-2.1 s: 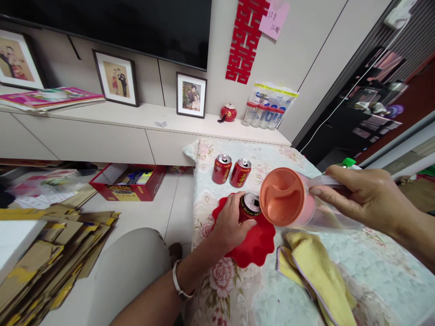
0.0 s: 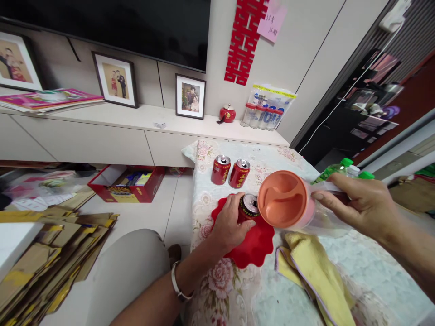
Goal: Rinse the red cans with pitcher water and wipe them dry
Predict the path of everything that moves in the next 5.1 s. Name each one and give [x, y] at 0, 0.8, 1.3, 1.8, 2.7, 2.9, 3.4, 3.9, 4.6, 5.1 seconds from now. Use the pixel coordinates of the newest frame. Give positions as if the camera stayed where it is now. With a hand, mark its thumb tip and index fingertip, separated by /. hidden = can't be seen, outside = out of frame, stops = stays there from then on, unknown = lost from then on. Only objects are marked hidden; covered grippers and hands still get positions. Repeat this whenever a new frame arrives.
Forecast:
clear pitcher with orange lid: [301, 203] [305, 195] [306, 192] [305, 195] [311, 193] stops
yellow cloth: [315, 274] [315, 274] [315, 274] [315, 274] [310, 256] [304, 242] [267, 215] [266, 217] [264, 210] [265, 213]

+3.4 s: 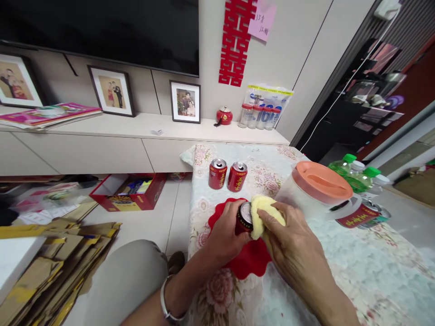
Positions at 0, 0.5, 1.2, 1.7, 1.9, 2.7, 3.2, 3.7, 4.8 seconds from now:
yellow cloth: [265, 220] [265, 223] [263, 214] [264, 218] [263, 224] [260, 222] [259, 225] [258, 228] [258, 232]
left hand: [254, 232]/[249, 204] [251, 232]/[251, 204] [255, 231]/[244, 207] [249, 231]/[244, 202] [245, 234]/[242, 200] [249, 227]/[241, 203] [241, 231]/[241, 202] [249, 226]/[238, 198] [243, 226]/[238, 205]
right hand: [268, 225]/[258, 212] [270, 233]/[257, 218] [269, 224]/[256, 210] [266, 222]/[258, 208] [264, 219]/[259, 207] [264, 222]/[256, 210] [260, 219]/[256, 207] [258, 222]/[253, 219] [258, 221]/[253, 222]

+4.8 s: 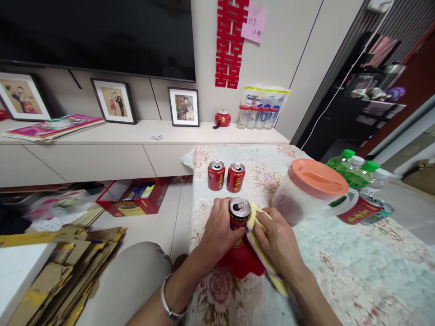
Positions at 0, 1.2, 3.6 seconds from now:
red can with black rim: [238, 216] [236, 213] [253, 200]
yellow cloth: [256, 231] [260, 232] [275, 251]
left hand: [242, 226]/[236, 205] [242, 223]/[235, 201] [267, 207]/[244, 187]
right hand: [256, 220]/[252, 221] [260, 217]/[253, 208] [278, 199]/[255, 206]

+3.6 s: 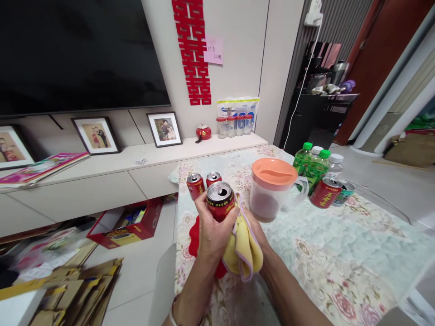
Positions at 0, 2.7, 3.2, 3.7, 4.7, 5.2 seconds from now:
red can with black rim: [221, 203] hidden [223, 222] [217, 221] [223, 230] [212, 215]
yellow cloth: [243, 244] [242, 224] [243, 247] [235, 242] hidden hidden
right hand: [241, 198]/[225, 209] [246, 207]/[235, 201] [242, 200]/[223, 212] [235, 207]/[227, 208] unknown

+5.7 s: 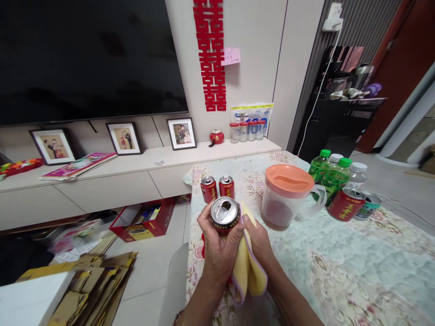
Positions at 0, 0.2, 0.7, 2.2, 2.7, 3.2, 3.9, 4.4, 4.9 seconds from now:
red can with black rim: [224, 218] [225, 220] [232, 228] [228, 234] [249, 247] [284, 268] [350, 265] [404, 229] [398, 225]
yellow cloth: [247, 258] [244, 249] [250, 238] [258, 235] [323, 256] [328, 274] stops
left hand: [239, 220]/[215, 205] [238, 219]/[213, 207] [244, 231]/[223, 213] [241, 234]/[213, 221] [263, 256]/[237, 226] [302, 294]/[274, 238] outside/[287, 254] outside/[295, 269] outside/[295, 271]
right hand: [244, 213]/[234, 216] [241, 219]/[238, 216] [252, 216]/[241, 214] [253, 212]/[251, 211] [315, 240]/[323, 225] [330, 284]/[322, 248] [362, 268]/[363, 236] [402, 221]/[423, 215] unknown

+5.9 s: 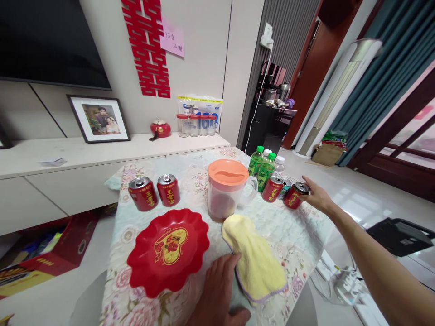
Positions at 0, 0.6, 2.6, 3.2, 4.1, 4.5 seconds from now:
red can with silver top: [169, 190] [169, 190] [177, 226] [179, 238] stops
left hand: [232, 318]/[238, 259] [253, 314]/[245, 258] [176, 238]/[178, 212] [189, 249]/[173, 225] [186, 242]/[168, 224] [188, 243]/[169, 225]
right hand: [299, 194]/[301, 176] [288, 207]/[290, 193] unknown

